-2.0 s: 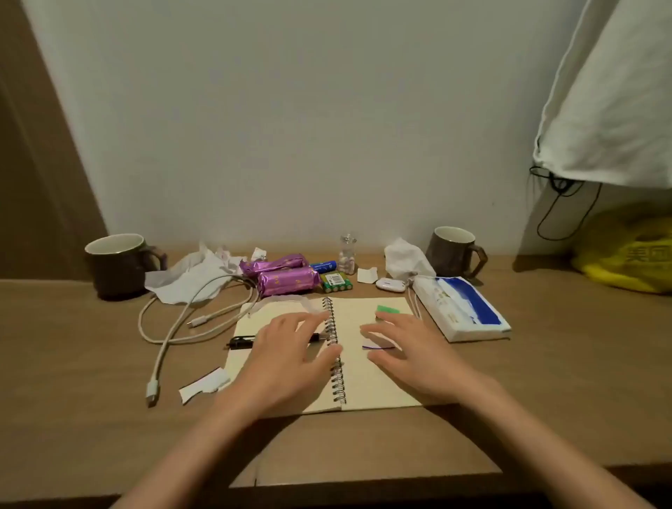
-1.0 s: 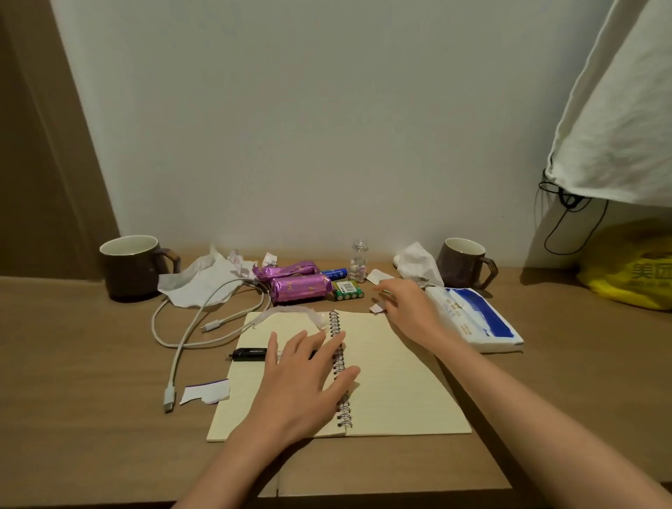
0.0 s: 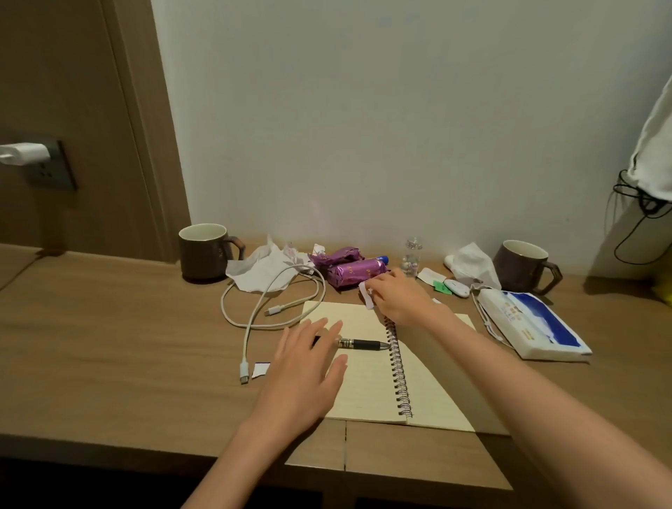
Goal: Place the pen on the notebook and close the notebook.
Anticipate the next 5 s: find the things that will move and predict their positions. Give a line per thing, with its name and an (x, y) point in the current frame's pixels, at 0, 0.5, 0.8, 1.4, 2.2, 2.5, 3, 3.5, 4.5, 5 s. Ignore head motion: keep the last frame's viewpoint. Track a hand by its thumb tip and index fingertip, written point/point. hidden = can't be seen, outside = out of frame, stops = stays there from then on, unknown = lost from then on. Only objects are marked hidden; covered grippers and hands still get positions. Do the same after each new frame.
spiral notebook: (397, 365) (397, 365) (397, 365) (393, 361) (403, 406) (403, 406) (406, 406) (406, 405) (407, 399) (407, 399)
black pen: (352, 343) (344, 343) (339, 339) (455, 284) (439, 292) (444, 331) (424, 334) (430, 355) (410, 356) (410, 356)
white charging cable: (268, 304) (267, 294) (253, 288) (252, 295) stops
left hand: (344, 351)/(341, 315) (308, 325)/(316, 308) (298, 310)/(305, 299) (406, 320)/(400, 311) (418, 341)/(408, 323) (414, 336)/(408, 325) (408, 319)/(409, 331) (400, 319)/(398, 336) (379, 362)/(383, 335) outside/(386, 409)
right hand: (375, 290)/(368, 289) (353, 343)/(343, 327) (357, 333)/(351, 327) (456, 298)/(445, 295) (436, 308)/(430, 315) (442, 337)/(436, 335) (422, 337)/(423, 326) (425, 362)/(430, 358) (407, 357)/(396, 334) (425, 382)/(409, 348)

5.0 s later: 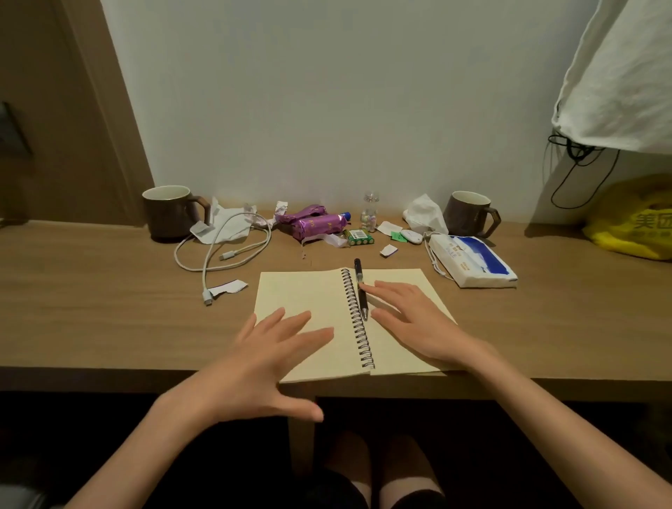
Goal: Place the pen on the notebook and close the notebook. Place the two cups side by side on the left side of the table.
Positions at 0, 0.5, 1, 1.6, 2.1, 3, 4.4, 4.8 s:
spiral notebook: (357, 321) (357, 321) (365, 313) (409, 323) (404, 321) (550, 253) (565, 259) (553, 246)
black pen: (361, 289) (366, 290) (366, 290) (368, 273) (370, 260) (523, 171) hidden hidden
left hand: (324, 408)/(334, 324) (267, 328)/(291, 282) (311, 269)/(316, 227) (437, 268)/(429, 235) (397, 294)/(385, 267) (510, 206)/(495, 180) (496, 276)/(487, 250) (495, 276)/(486, 251)
right hand: (372, 307)/(360, 282) (377, 305)/(360, 291) (381, 297)/(363, 289) (473, 269)/(461, 262) (424, 303)/(421, 281) (588, 238)/(603, 207) (529, 266)/(529, 250) (519, 252)/(520, 238)

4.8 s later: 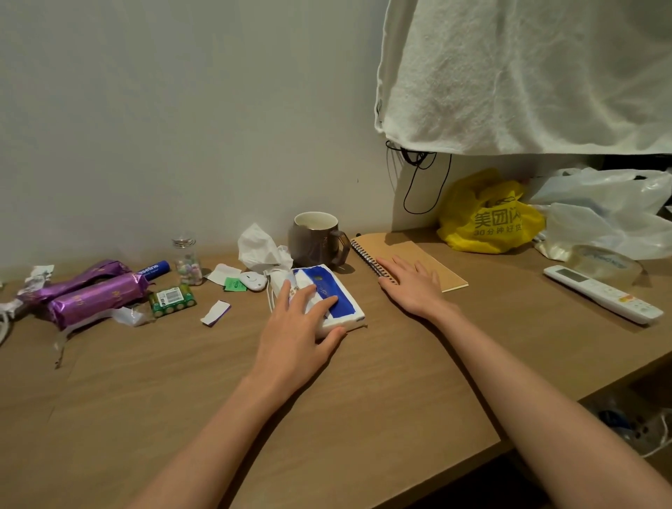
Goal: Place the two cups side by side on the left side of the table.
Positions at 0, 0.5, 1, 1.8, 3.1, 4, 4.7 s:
brown mug with white interior: (315, 239) (315, 239) (315, 236) (200, 237) outside outside outside
white charging cable: outside outside outside outside outside outside (8, 380)
left hand: (345, 324)/(334, 289) (309, 277)/(308, 254) (314, 295)/(317, 282) (31, 307)/(58, 288) outside outside outside
right hand: (378, 274)/(377, 256) (353, 234)/(355, 225) (335, 225)/(335, 241) (248, 210)/(246, 246) outside outside outside

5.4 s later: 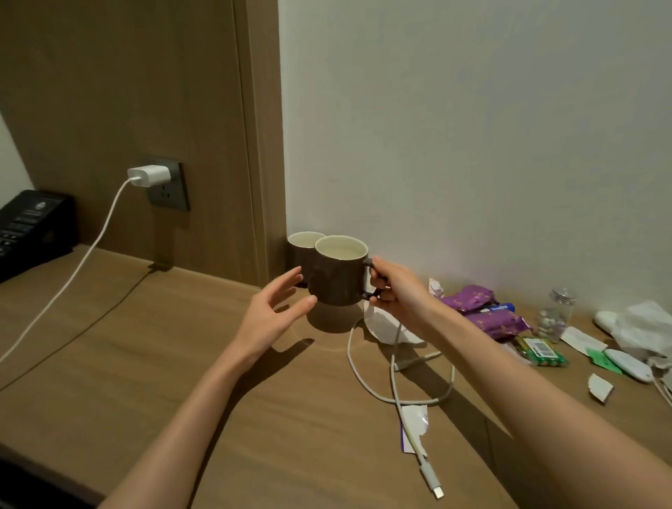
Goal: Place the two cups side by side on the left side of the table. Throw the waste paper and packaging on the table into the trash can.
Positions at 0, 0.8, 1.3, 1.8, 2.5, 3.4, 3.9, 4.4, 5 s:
brown mug with white interior: (339, 270) (290, 282) (288, 279) (288, 279) (282, 278) stops
white charging cable: (401, 367) (401, 367) (401, 367) (401, 367) (401, 367) (404, 368) (401, 377) (410, 381) (490, 416)
flat white tissue: (391, 323) (391, 323) (391, 323) (391, 323) (391, 323) (391, 323) (391, 323) (391, 323) (426, 341)
clear plastic wrapper strip: (506, 352) (506, 352) (506, 352) (506, 352) (506, 352) (506, 352) (506, 352) (510, 356) (593, 397)
left hand: (314, 296)/(302, 264) (288, 303)/(263, 275) (299, 295)/(261, 268) (298, 294)/(261, 268) (290, 289)/(251, 256) (392, 362)/(407, 350) (407, 388)/(421, 388) (373, 324)/(379, 307) (423, 354)/(419, 356)
right hand: (372, 259)/(375, 277) (315, 267)/(315, 286) (339, 256)/(339, 240) (338, 246)/(336, 246) (384, 263)/(375, 249) (447, 394)/(443, 390) (440, 384)/(419, 353) (475, 413)/(468, 402) (574, 463)/(557, 443)

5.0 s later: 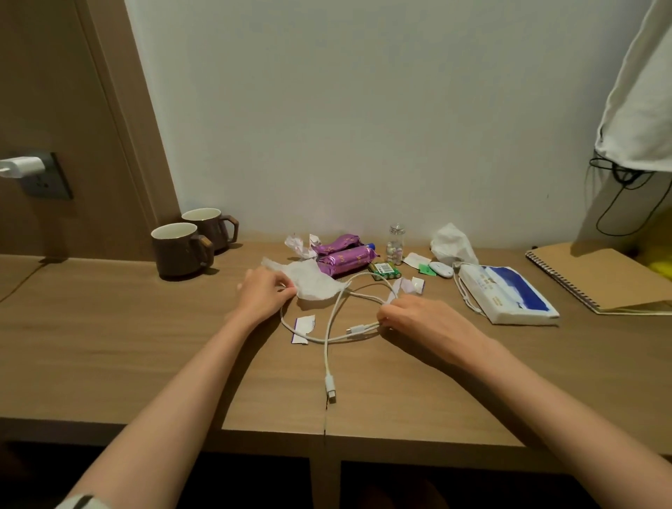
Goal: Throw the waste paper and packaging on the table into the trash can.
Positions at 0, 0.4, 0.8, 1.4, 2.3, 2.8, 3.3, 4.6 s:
white charging cable: (338, 313) (384, 310) (382, 316) stops
flat white tissue: (304, 278) (296, 253) (287, 272) (269, 308) outside outside outside outside
torn white paper with purple edge: (303, 330) (303, 330) (303, 330) (359, 306) outside outside hidden hidden
clear plastic wrapper strip: (402, 287) (440, 285) stops
left hand: (297, 285)/(297, 288) (279, 260)/(277, 259) (260, 269)/(261, 259) (264, 306)/(268, 306) outside outside outside (300, 262)/(275, 237)
right hand: (386, 327)/(376, 318) (433, 319)/(421, 312) (359, 304)/(359, 296) (366, 293)/(363, 295) outside outside outside (388, 260)/(381, 249)

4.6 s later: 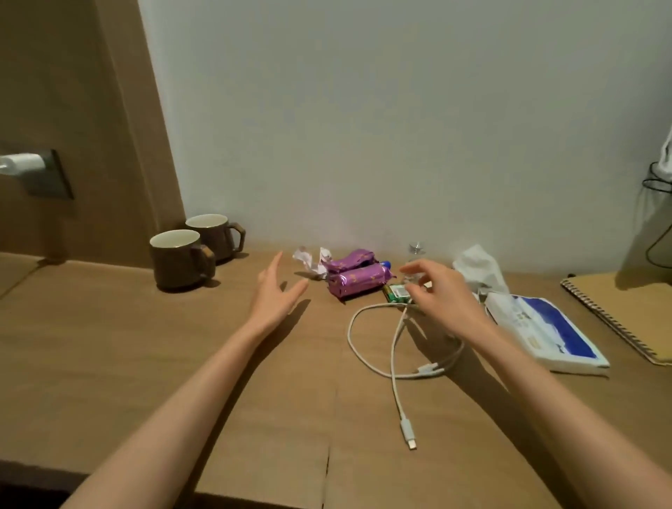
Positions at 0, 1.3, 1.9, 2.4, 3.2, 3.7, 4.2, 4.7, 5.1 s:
crumpled white paper: (312, 261) (278, 252) (281, 227) (203, 288) outside outside outside outside hidden
empty purple wrapper: (351, 259) (329, 265) (347, 216) (309, 258) outside outside outside outside hidden
left hand: (308, 279)/(282, 249) (286, 257)/(288, 255) (289, 235)/(291, 234) (207, 318)/(212, 299) outside outside outside outside/(151, 497) (365, 336)/(373, 310)
right hand: (407, 284)/(399, 270) (324, 272)/(331, 269) (344, 228)/(336, 223) (325, 305)/(313, 282) outside outside outside outside/(264, 502) (474, 355)/(460, 331)

